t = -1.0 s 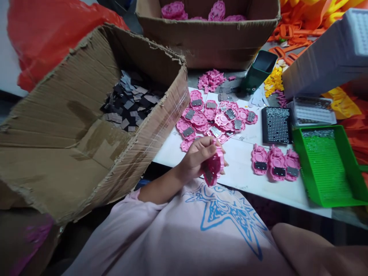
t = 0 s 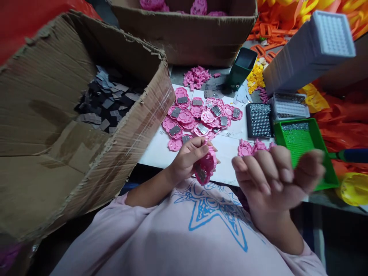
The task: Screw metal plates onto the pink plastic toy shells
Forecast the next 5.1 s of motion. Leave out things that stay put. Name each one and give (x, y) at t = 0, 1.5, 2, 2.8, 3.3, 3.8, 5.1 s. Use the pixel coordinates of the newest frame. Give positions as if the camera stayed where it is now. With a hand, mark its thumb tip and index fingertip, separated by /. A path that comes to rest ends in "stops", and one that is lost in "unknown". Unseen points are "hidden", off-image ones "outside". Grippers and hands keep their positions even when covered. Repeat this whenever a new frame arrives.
pink toy shell with grey plate: (205, 165) (208, 153) (217, 150) (247, 151) (247, 150) (244, 153) (244, 153)
pink toy shell with black plate: hidden hidden hidden hidden (209, 109) (214, 101) (192, 107)
left hand: (208, 145)/(211, 151) (207, 133)/(215, 132) (223, 144)/(221, 138) (210, 123)/(204, 108) (209, 118)/(204, 106) (205, 107)/(199, 94) (180, 94)/(194, 93)

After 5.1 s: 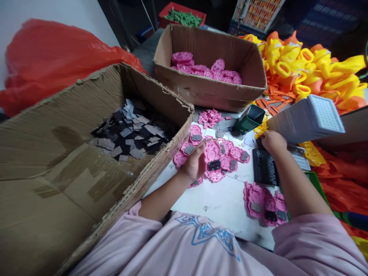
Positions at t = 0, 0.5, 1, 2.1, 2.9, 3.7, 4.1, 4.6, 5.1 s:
pink toy shell with black plate: (212, 156) (211, 157) (241, 206) outside (179, 187) (211, 200) (225, 208) (229, 215) (230, 220)
left hand: (205, 144)/(214, 140) (206, 141)/(221, 145) (234, 174)/(248, 191) (224, 230)/(226, 236) (188, 172)/(200, 174) (203, 170)/(220, 174) (212, 174)/(230, 182) (221, 179)/(231, 183) (222, 190)/(222, 186)
right hand: (259, 138)/(264, 136) (260, 135)/(264, 136) (257, 190)/(253, 184) (237, 227)/(228, 212) (208, 126)/(212, 124) (221, 188)/(218, 177) (234, 193)/(235, 183) (229, 194)/(232, 187) (229, 196)/(230, 191)

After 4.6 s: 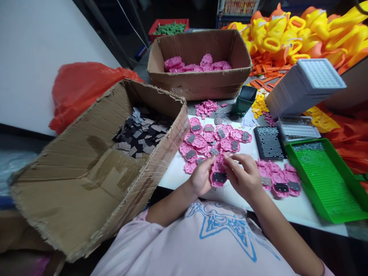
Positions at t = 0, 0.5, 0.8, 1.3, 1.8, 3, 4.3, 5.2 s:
pink toy shell with black plate: (219, 172) (219, 173) (214, 172) (210, 174) (211, 180) (251, 176) (241, 174) (241, 174)
pink toy shell with grey plate: hidden hidden hidden hidden (230, 145) (230, 145) (231, 142) (218, 153)
left hand: (218, 155)/(227, 156) (218, 161)/(220, 160) (215, 161)/(217, 165) (215, 164)/(215, 165) (212, 163)/(214, 167) (250, 167)/(248, 161) (236, 149)/(225, 133) (218, 152)/(213, 140)
right hand: (228, 167)/(225, 156) (228, 167)/(224, 159) (224, 170)/(223, 163) (219, 172)/(220, 167) (223, 189)/(224, 174) (263, 205)/(267, 193) (257, 119)/(263, 116) (259, 124)/(264, 122)

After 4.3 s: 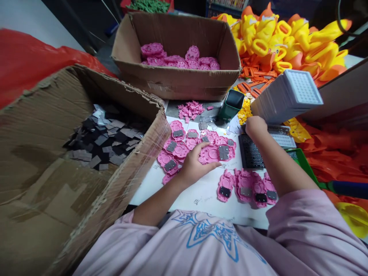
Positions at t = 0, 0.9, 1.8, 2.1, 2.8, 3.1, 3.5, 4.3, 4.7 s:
pink toy shell with grey plate: (216, 154) (201, 169) (214, 211) (215, 218) (205, 215) (188, 207) (172, 183) (189, 191) (212, 207)
left hand: (220, 163)/(209, 144) (200, 169)/(196, 152) (217, 196)/(230, 187) (222, 208)/(234, 210) (210, 223)/(220, 214) (193, 205)/(205, 203) (167, 173)/(188, 164) (187, 175)/(192, 167) (209, 193)/(213, 185)
right hand: (242, 125)/(248, 122) (244, 131)/(248, 128) (238, 196)/(233, 187) (230, 205)/(226, 201) (216, 205)/(211, 204) (204, 202)/(199, 193) (185, 126)/(185, 122) (207, 176)/(212, 168) (217, 195)/(220, 190)

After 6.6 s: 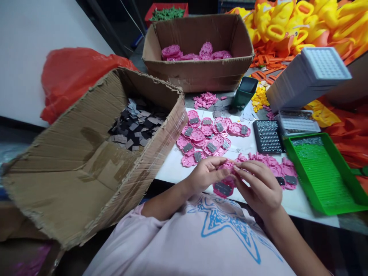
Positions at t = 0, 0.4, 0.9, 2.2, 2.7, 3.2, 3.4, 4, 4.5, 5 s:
pink toy shell with grey plate: (224, 179) (226, 184) (227, 184) (218, 180) (235, 170) stops
pink toy shell with grey plate: hidden hidden hidden hidden (219, 146) (215, 145) (215, 144) (212, 139) (210, 139) (220, 154)
left hand: (231, 172)/(240, 166) (231, 173)/(241, 168) (232, 171)/(241, 170) (222, 161)/(224, 164) (225, 157)/(223, 146) (218, 156)/(217, 147) (217, 155)/(217, 150) (215, 147)/(209, 131) (217, 147)/(206, 130) (222, 160)/(220, 143)
right hand: (235, 178)/(234, 172) (236, 179)/(236, 172) (236, 180)/(237, 174) (234, 184)/(233, 174) (239, 173)/(240, 167) (244, 166)/(249, 157) (248, 161)/(252, 156) (258, 111)/(264, 108) (257, 110)/(263, 108) (246, 147)/(243, 143)

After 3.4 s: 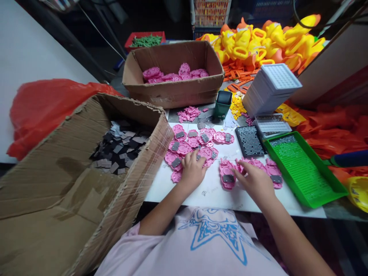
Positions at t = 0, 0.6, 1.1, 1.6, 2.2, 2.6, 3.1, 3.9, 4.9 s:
pink toy shell with grey plate: (203, 156) (198, 152) (196, 152) (205, 166) (203, 173) (203, 175) (193, 173) (183, 170) (209, 191)
left hand: (207, 166)/(205, 161) (202, 159)/(193, 145) (203, 159)/(191, 144) (208, 172)/(204, 156) (206, 179)/(207, 171) (200, 180)/(203, 178) (197, 178)/(196, 167) (186, 171)/(185, 158) (209, 176)/(211, 177)
right hand: (235, 168)/(238, 162) (238, 119)/(243, 116) (237, 118)/(241, 116) (226, 157)/(225, 153) (215, 165)/(215, 163) (212, 167)/(213, 169) (190, 133)/(192, 130) (190, 130)/(194, 131) (217, 181)/(210, 173)

